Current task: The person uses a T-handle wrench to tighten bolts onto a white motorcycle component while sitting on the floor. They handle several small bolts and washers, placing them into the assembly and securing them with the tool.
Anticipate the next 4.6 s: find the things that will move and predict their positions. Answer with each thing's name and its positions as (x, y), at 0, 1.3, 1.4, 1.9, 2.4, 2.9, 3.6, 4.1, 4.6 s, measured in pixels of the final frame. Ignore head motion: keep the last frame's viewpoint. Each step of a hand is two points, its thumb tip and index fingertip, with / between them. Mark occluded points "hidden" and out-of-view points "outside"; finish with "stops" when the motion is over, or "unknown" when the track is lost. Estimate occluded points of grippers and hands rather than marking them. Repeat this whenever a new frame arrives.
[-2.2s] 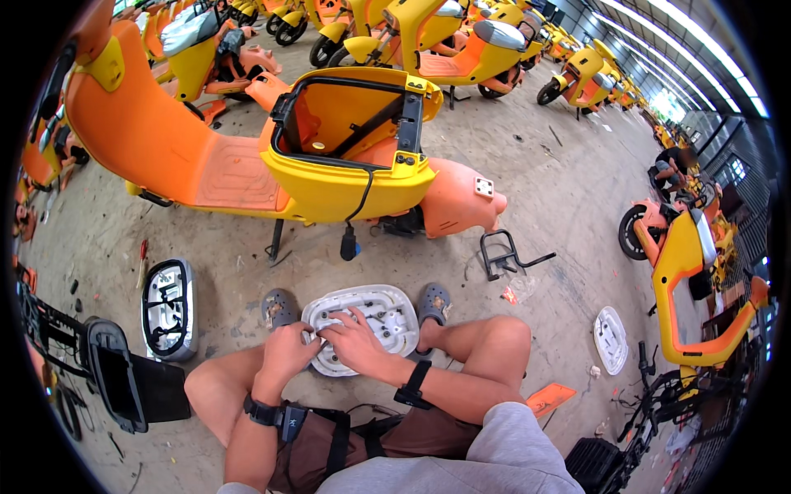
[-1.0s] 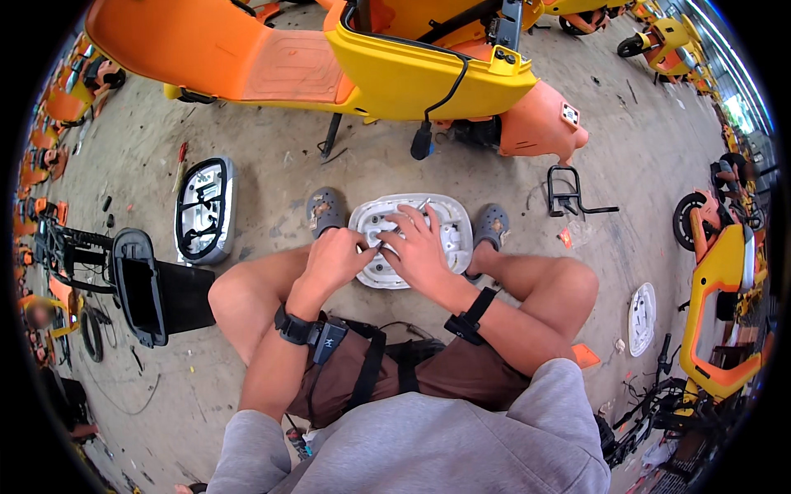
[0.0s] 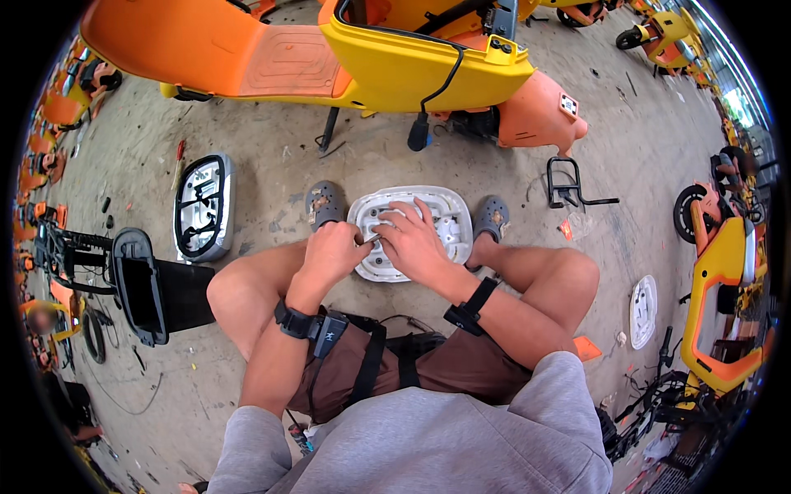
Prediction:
small metal bolt: (362, 242) hidden hidden (369, 240) hidden hidden (365, 238) (368, 247) (371, 257)
left hand: (367, 243)/(355, 243) (368, 241)/(357, 246) (368, 238)/(356, 244) (374, 243)/(365, 241) (370, 238)/(360, 244) (370, 247)/(361, 245) (366, 245)/(365, 242) (373, 235)/(366, 229) (374, 258)/(369, 253)
right hand: (388, 238)/(377, 222) (384, 244)/(383, 221) (380, 252)/(381, 232) (391, 246)/(381, 230) (379, 261)/(380, 241) (387, 241)/(383, 225) (378, 258)/(373, 230) (393, 243)/(378, 211) (383, 249)/(376, 230)

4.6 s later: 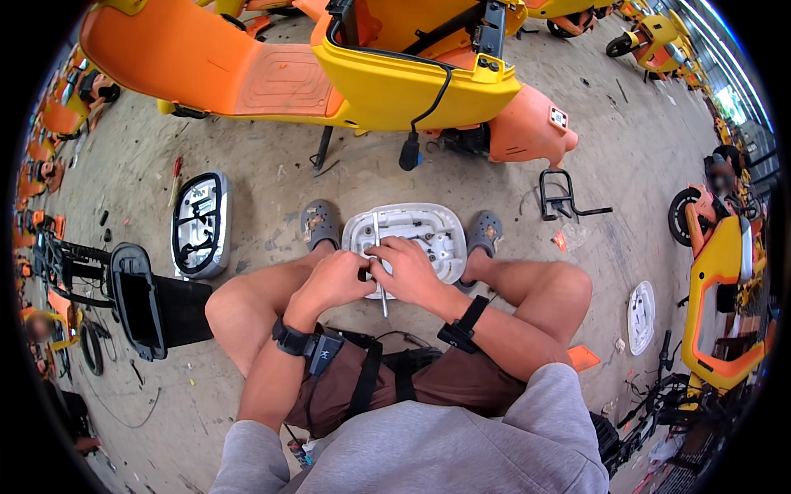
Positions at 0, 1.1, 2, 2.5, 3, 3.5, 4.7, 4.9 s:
silver T-handle wrench: (378, 259) (387, 231) (428, 203) (429, 200) (427, 201) (428, 203) (384, 218) (366, 215)
small metal bolt: (366, 274) (353, 225) (359, 266) hidden hidden hidden hidden hidden
left hand: (369, 275)/(363, 271) (357, 231)/(356, 227) (359, 272)/(358, 259) (362, 268)/(357, 262) (365, 266)/(363, 262) (361, 270)/(354, 265) (344, 203)/(353, 196) (338, 212)/(343, 207)
right hand: (378, 266)/(370, 248) (415, 247)/(391, 247) (450, 228)/(442, 222) (453, 228)/(444, 221) (452, 229)/(443, 220) (459, 228)/(438, 219) (389, 219)/(380, 208) (373, 218)/(363, 209)

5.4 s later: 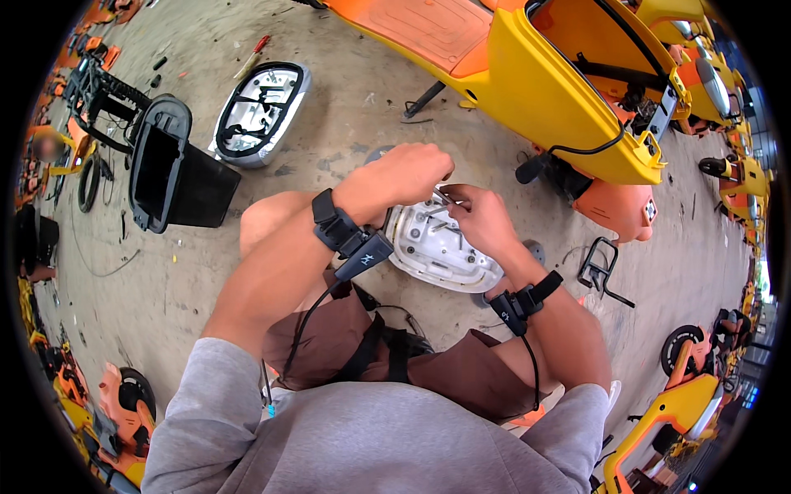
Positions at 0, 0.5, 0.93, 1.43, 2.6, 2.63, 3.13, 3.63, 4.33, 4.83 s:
silver T-handle wrench: (446, 199) (446, 204) (447, 198) (457, 192) (457, 196) (457, 196) (440, 196) (442, 196) (460, 189) (444, 173)
left hand: (425, 182)/(433, 181) (423, 183)/(434, 180) (433, 184)/(441, 182) (413, 190)/(421, 188) (421, 192)/(428, 192) (420, 192)/(427, 191) (407, 192)/(413, 190) (410, 198)/(415, 192) (397, 227)/(402, 211) (402, 222)/(415, 217)
right hand: (453, 208)/(446, 191) (446, 212)/(440, 191) (452, 208)/(447, 190) (456, 197)/(464, 182) (465, 205)/(462, 187) (465, 206)/(461, 187) (456, 203)/(443, 184) (453, 201)/(444, 185) (436, 189)/(445, 193) (424, 197)/(433, 163)

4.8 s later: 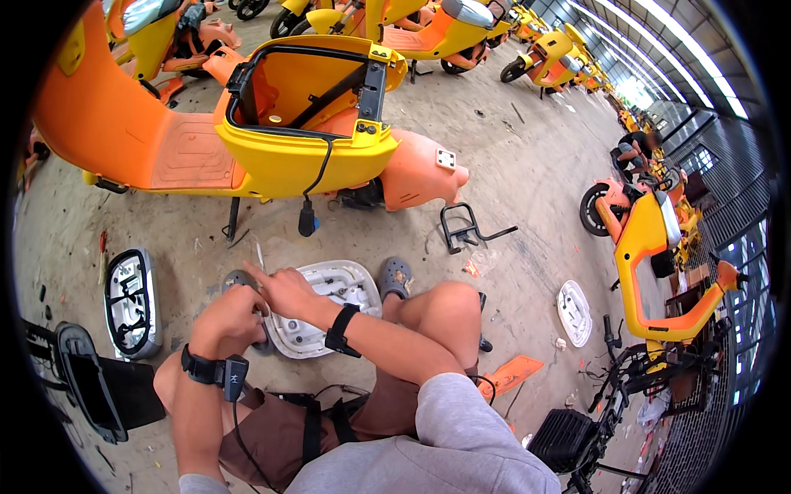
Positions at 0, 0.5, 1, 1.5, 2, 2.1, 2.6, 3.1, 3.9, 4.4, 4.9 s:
silver T-handle wrench: (263, 268) (259, 288) (277, 279) (260, 269) (261, 292) (262, 291) (273, 280) (283, 287) (280, 289) (270, 291) (271, 267)
small metal bolt: hidden (250, 288) hidden hidden hidden hidden (259, 291) hidden hidden (263, 298) hidden
left hand: (258, 324)/(266, 314) (249, 290)/(250, 285) (257, 291)/(252, 289) (257, 272)/(254, 268) (254, 286)/(251, 281) (256, 286)/(251, 283) (260, 294)/(254, 288) (285, 315)/(288, 308) (277, 323)/(274, 316) (264, 312)/(259, 305) (269, 309)/(265, 302)
right hand: (265, 295)/(254, 266) (272, 293)/(262, 289) (270, 295)/(277, 292) (273, 296)/(265, 279) (287, 293)/(272, 291) (287, 293)/(274, 290) (270, 288)/(275, 284) (284, 297)/(295, 289) (281, 294)/(274, 286) (283, 288)/(274, 290) (287, 291)/(277, 284)

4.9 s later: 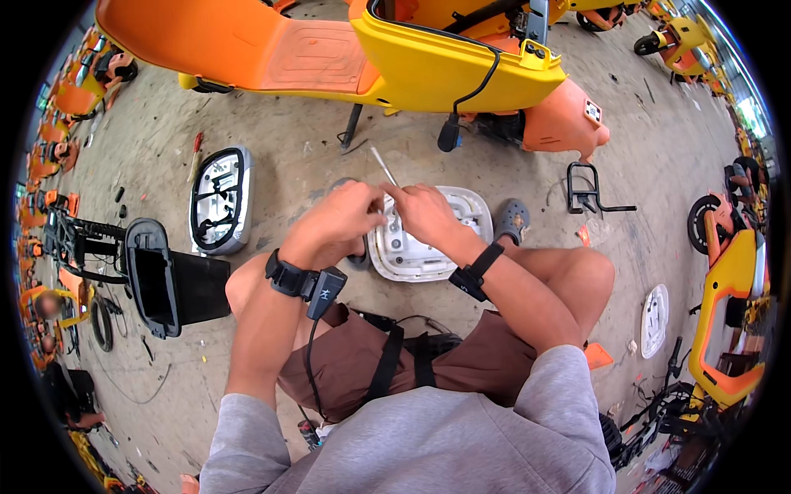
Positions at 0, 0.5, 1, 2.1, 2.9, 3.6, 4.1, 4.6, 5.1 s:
silver T-handle wrench: (391, 179) (392, 197) (392, 214) (411, 209) (465, 227) (451, 242) (458, 233) (469, 208) (479, 182)
left hand: (380, 224)/(377, 215) (381, 238)/(377, 232) (382, 243)/(381, 237) (364, 185)/(364, 185) (381, 236)/(375, 229) (384, 232)/(375, 223) (389, 231)/(378, 223) (381, 233)/(367, 226) (378, 230)/(365, 229)
right hand: (402, 208)/(393, 198) (402, 206)/(393, 185) (391, 224)/(382, 179) (429, 215)/(441, 210) (491, 228)/(492, 228) (475, 241)/(479, 242) (484, 238)/(485, 239) (497, 215)/(500, 216) (504, 195)/(501, 196)

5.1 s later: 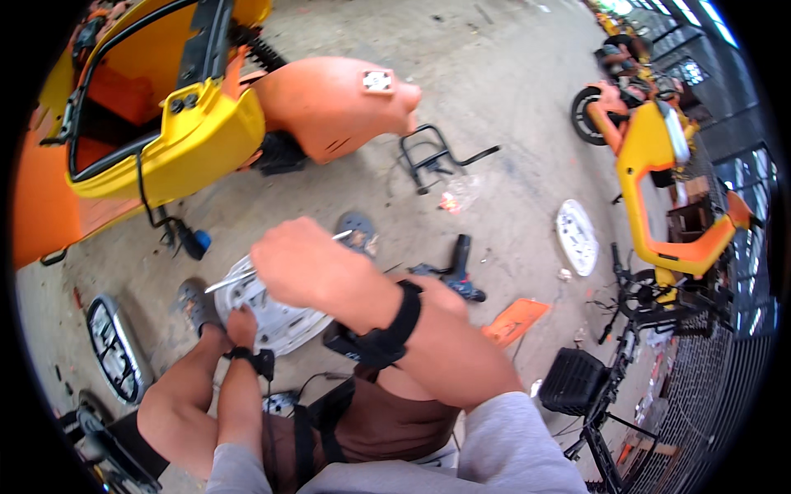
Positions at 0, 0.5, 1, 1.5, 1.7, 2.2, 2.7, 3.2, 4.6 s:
silver T-handle wrench: (245, 275) (253, 271) (260, 272) (258, 274) (257, 274) (271, 279) (267, 277) stops
right hand: (280, 273)/(281, 272) (295, 272)/(295, 271) (295, 271)/(293, 269) (287, 271)/(289, 268) (285, 272)/(287, 268) (293, 277)/(296, 274) (300, 274)/(298, 273) (297, 275)/(299, 273) (282, 280)/(289, 273)

